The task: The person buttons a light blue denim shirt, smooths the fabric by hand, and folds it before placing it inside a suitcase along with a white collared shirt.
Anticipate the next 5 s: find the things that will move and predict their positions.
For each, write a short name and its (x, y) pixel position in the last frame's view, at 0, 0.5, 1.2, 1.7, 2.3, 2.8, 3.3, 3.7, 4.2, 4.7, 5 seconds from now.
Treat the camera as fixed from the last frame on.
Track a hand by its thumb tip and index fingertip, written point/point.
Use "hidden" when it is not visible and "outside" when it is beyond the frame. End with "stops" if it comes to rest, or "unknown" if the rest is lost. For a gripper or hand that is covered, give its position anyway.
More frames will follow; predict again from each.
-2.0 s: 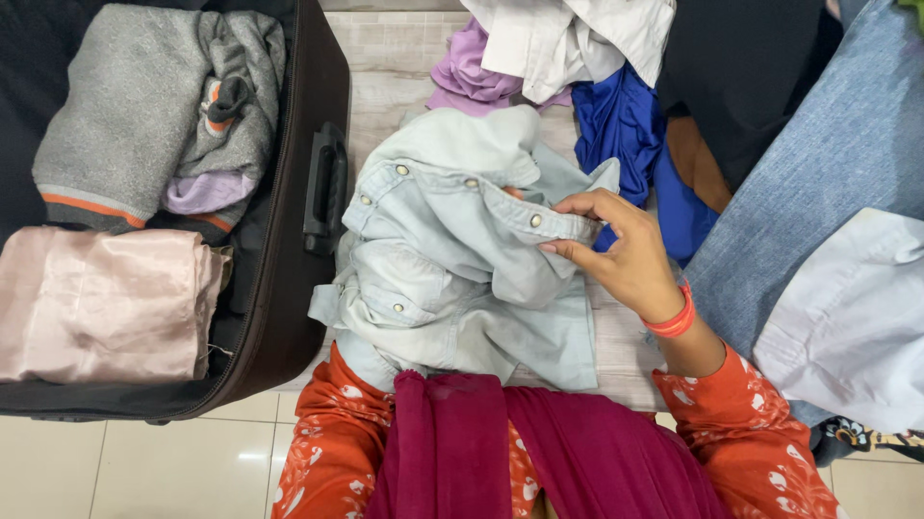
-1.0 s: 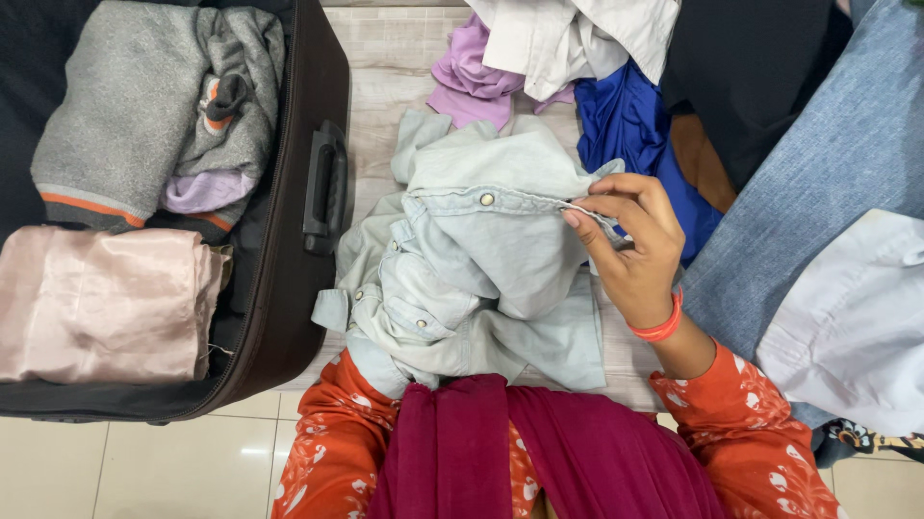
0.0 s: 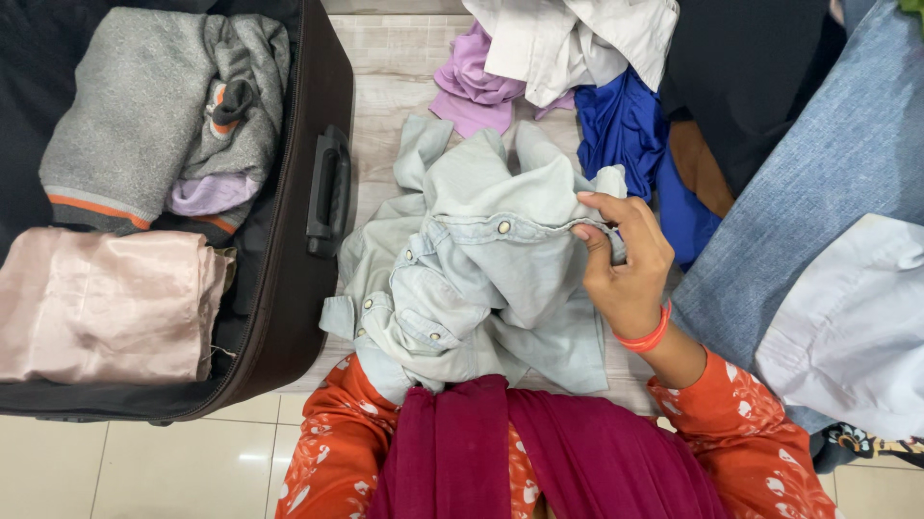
light blue denim shirt: (474, 271) (471, 271) (465, 258) (491, 246) (474, 276) (486, 262) (502, 265) (535, 239) (545, 231) (581, 242) (557, 268)
left hand: (492, 244)/(486, 205) (485, 250)/(471, 211) (491, 231)/(494, 197) (442, 221)/(453, 200) (361, 310)/(369, 298) (406, 315)/(401, 306) (420, 336)/(405, 312) (489, 329)/(492, 288) (379, 196)/(363, 173) (470, 210)/(457, 168) (459, 299)/(450, 247)
right hand: (579, 223)/(585, 196) (563, 221)/(563, 211) (585, 214)/(593, 182) (805, 119)/(805, 113) (601, 215)/(608, 199) (479, 339)/(471, 327) (726, 213)/(719, 215) (512, 298)/(536, 280) (718, 211)/(691, 199) (718, 287)/(698, 240) (651, 351)/(665, 313)

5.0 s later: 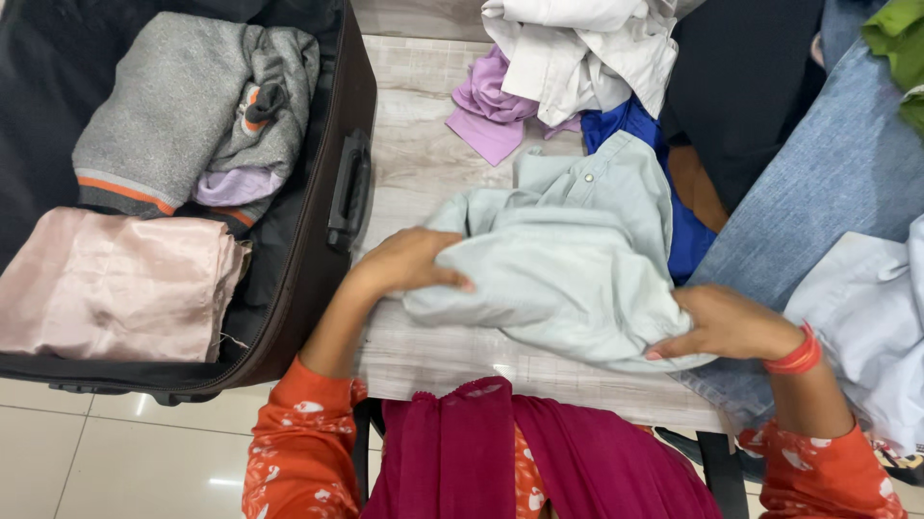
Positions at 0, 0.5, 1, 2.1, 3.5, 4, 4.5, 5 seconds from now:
light blue denim shirt: (563, 267) (548, 284) (554, 69) (510, 195) (515, 196) (509, 201) (500, 224) (505, 246)
left hand: (469, 289)/(462, 242) (431, 249)/(407, 244) (253, 9)/outside (391, 322)/(400, 290) (468, 295)/(466, 269) (477, 323)/(469, 274) (471, 323)/(465, 277) (423, 240)/(414, 198)
right hand: (649, 350)/(663, 316) (660, 345)/(668, 325) (878, 56)/(888, 24) (591, 287)/(594, 259) (638, 248)/(623, 243) (524, 62)/(504, 62) (458, 117)/(460, 106) (542, 202)/(563, 147)

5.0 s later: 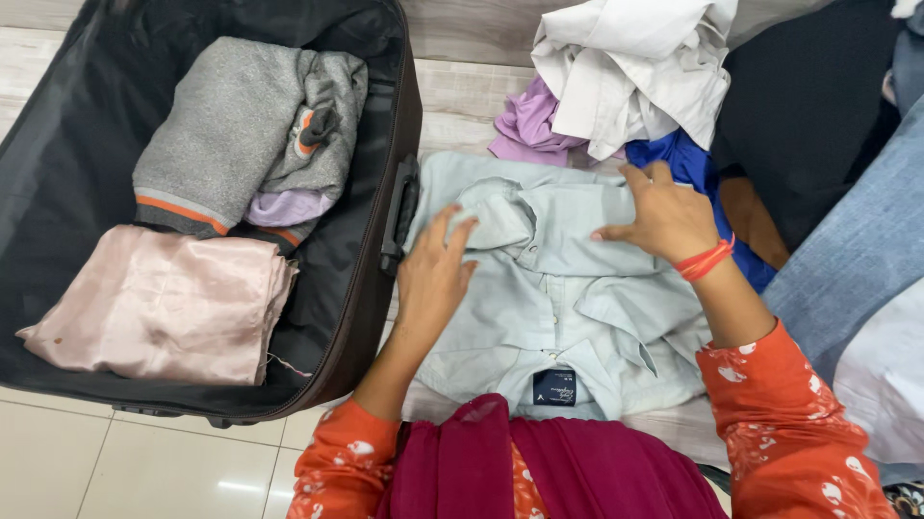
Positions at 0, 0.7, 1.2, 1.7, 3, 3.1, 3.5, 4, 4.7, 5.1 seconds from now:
light blue denim shirt: (556, 281) (573, 202) (568, 210) (539, 216) (592, 146) (529, 196) (543, 222) (556, 236) (565, 226) (547, 223)
left hand: (471, 271)/(465, 229) outside (516, 149)/(495, 129) (475, 355)/(477, 293) (448, 333)/(445, 314) (445, 330)/(451, 303) (469, 329)/(488, 310) (568, 366)/(585, 341) (468, 318)/(442, 284) (490, 366)/(452, 301)
right hand: (595, 237)/(618, 181) outside/(799, 12) (615, 94)/(618, 75) (441, 111)/(420, 104) (462, 52)/(467, 47) (465, 34)/(473, 21) (494, 34)/(494, 60) unknown

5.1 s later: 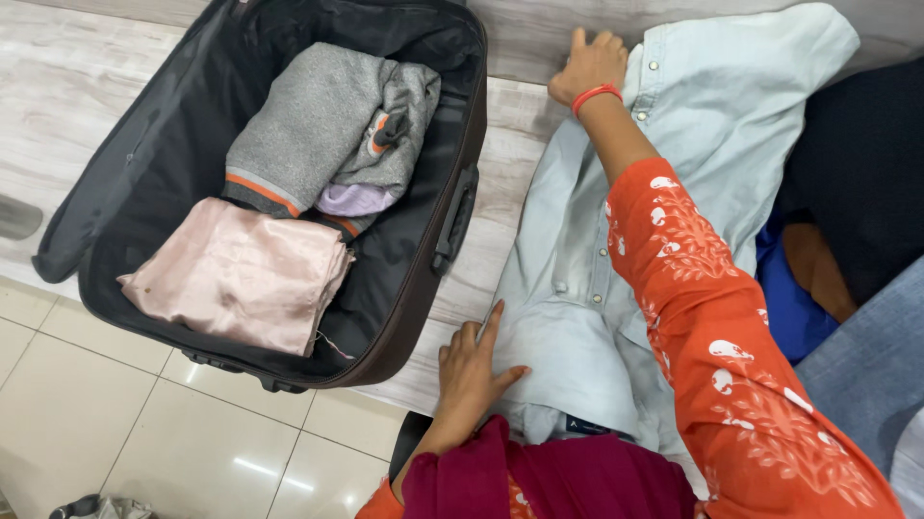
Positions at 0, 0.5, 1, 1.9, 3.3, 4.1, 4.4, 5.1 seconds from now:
light blue denim shirt: (599, 238) (608, 219) (635, 234) (716, 261) (642, 266) (618, 283) (610, 285) (604, 276)
left hand: (528, 370)/(498, 301) (509, 350)/(510, 311) (546, 348)/(541, 299) (871, 123)/(884, 45) unknown
right hand: (568, 72)/(579, 48) (573, 21)/(584, 13) (621, 71)/(626, 54) (715, 385)/(736, 368) (623, 395)/(608, 369) (718, 432)/(734, 384) (703, 449)/(675, 408) (557, 354)/(557, 349)

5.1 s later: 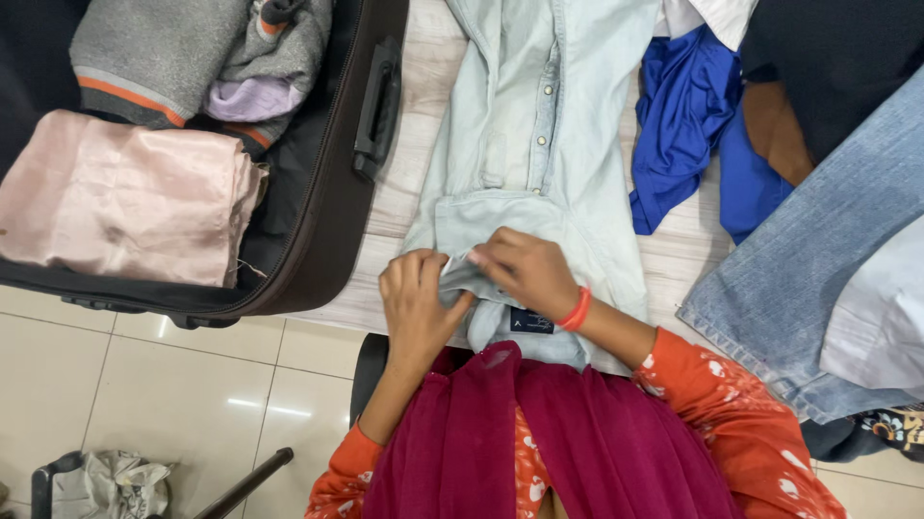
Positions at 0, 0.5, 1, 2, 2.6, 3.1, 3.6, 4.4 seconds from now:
light blue denim shirt: (531, 166) (538, 167) (545, 167) (539, 147) (544, 109) (543, 108) (533, 108) (531, 199)
left hand: (470, 294)/(449, 261) (529, 247)/(540, 219) (548, 293)/(559, 271) (467, 32)/(445, 22) outside outside outside (469, 221)/(465, 187)
right hand: (484, 256)/(485, 252) (730, 220)/(706, 198) (700, 207)/(678, 201) outside outside outside outside (555, 218)/(543, 171)

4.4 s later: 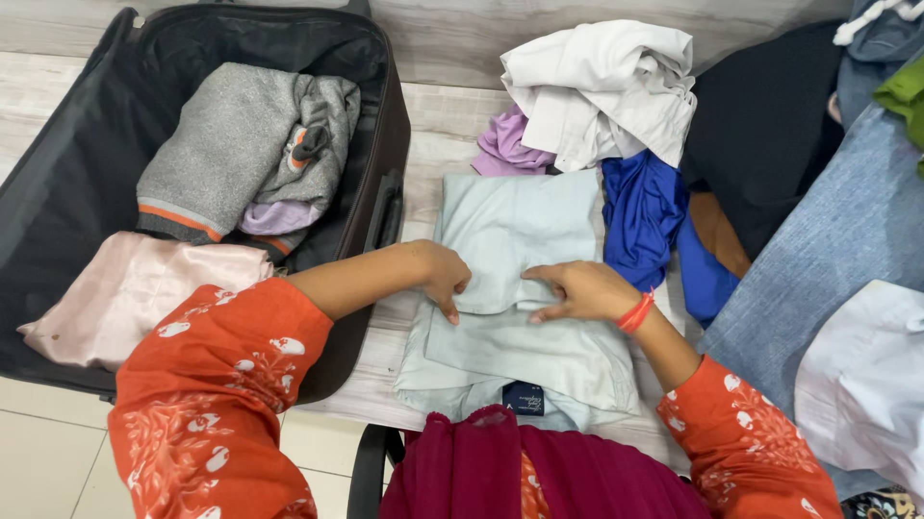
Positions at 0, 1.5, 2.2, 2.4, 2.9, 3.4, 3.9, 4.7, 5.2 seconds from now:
light blue denim shirt: (517, 288) (519, 291) (518, 290) (521, 294) (528, 226) (519, 292) (515, 282) (529, 301) (478, 292)
left hand: (463, 310)/(459, 279) (456, 235)/(434, 242) (450, 266)/(428, 244) (454, 246)/(423, 230) (454, 189)/(446, 173) (420, 297)/(436, 284) (485, 284)/(462, 237) (454, 326)/(465, 311) (354, 277)/(346, 265)
right hand: (538, 305)/(524, 266) (577, 233)/(586, 221) (590, 262)/(606, 247) (595, 240)/(615, 226) (607, 203)/(612, 176) (629, 330)/(602, 316) (535, 331)/(544, 276) (611, 325)/(589, 290) (607, 305)/(602, 257)

